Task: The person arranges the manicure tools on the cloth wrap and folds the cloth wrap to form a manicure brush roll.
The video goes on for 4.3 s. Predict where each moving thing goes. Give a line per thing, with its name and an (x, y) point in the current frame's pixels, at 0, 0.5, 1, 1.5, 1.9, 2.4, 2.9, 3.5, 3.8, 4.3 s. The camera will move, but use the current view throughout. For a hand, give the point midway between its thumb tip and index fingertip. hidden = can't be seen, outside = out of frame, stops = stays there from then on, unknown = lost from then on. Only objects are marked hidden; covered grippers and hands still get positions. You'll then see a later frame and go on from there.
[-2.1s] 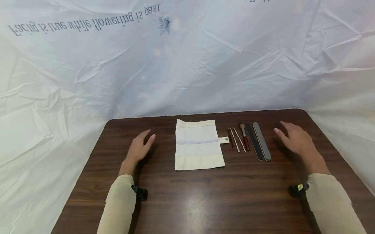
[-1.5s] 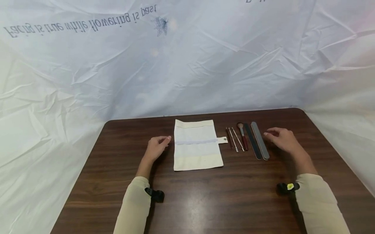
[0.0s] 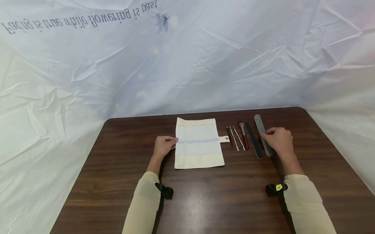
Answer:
gray nail file: (263, 135) (249, 127) (231, 124) (216, 120) (202, 120) (191, 120) (191, 122) (188, 127) (186, 129) (184, 132)
right hand: (266, 135) (250, 124) (232, 120) (218, 118) (204, 117) (194, 118) (195, 120) (190, 125) (189, 127) (186, 128)

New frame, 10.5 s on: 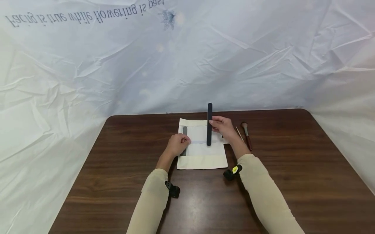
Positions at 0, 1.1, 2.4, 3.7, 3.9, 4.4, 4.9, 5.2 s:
black nail file: (209, 124) (196, 129) (195, 137) (195, 142) stops
left hand: (191, 142) (191, 143) (191, 143) (199, 139) (202, 141) (201, 143) stops
right hand: (213, 119) (199, 125) (196, 125) (251, 127) (254, 131) (249, 134) (249, 132) (244, 122)

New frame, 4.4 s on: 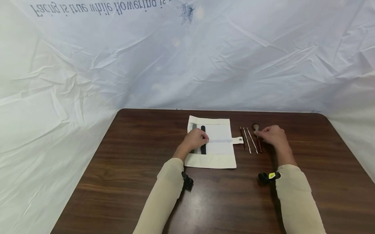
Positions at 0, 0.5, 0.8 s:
right hand: (260, 136) (261, 133) (256, 123)

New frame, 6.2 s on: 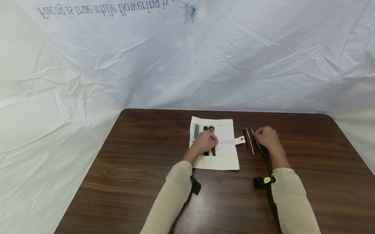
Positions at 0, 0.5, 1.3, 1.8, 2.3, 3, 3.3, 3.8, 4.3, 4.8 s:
metal cuticle pusher: (257, 141) (258, 135) (229, 123) (220, 129) (220, 136) (221, 140) stops
right hand: (258, 135) (258, 128) (231, 116) (222, 121) (221, 131) (223, 136) (223, 136) (242, 127) (251, 132) (253, 133)

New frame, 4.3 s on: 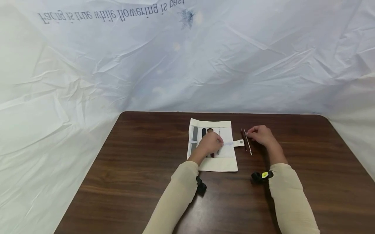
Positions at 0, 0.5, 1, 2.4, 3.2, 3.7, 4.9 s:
metal cuticle pusher: (248, 142) (250, 141) (251, 141) (225, 130) (225, 142) stops
right hand: (250, 135) (251, 136) (251, 134) (228, 122) (230, 138) (231, 132) (247, 134)

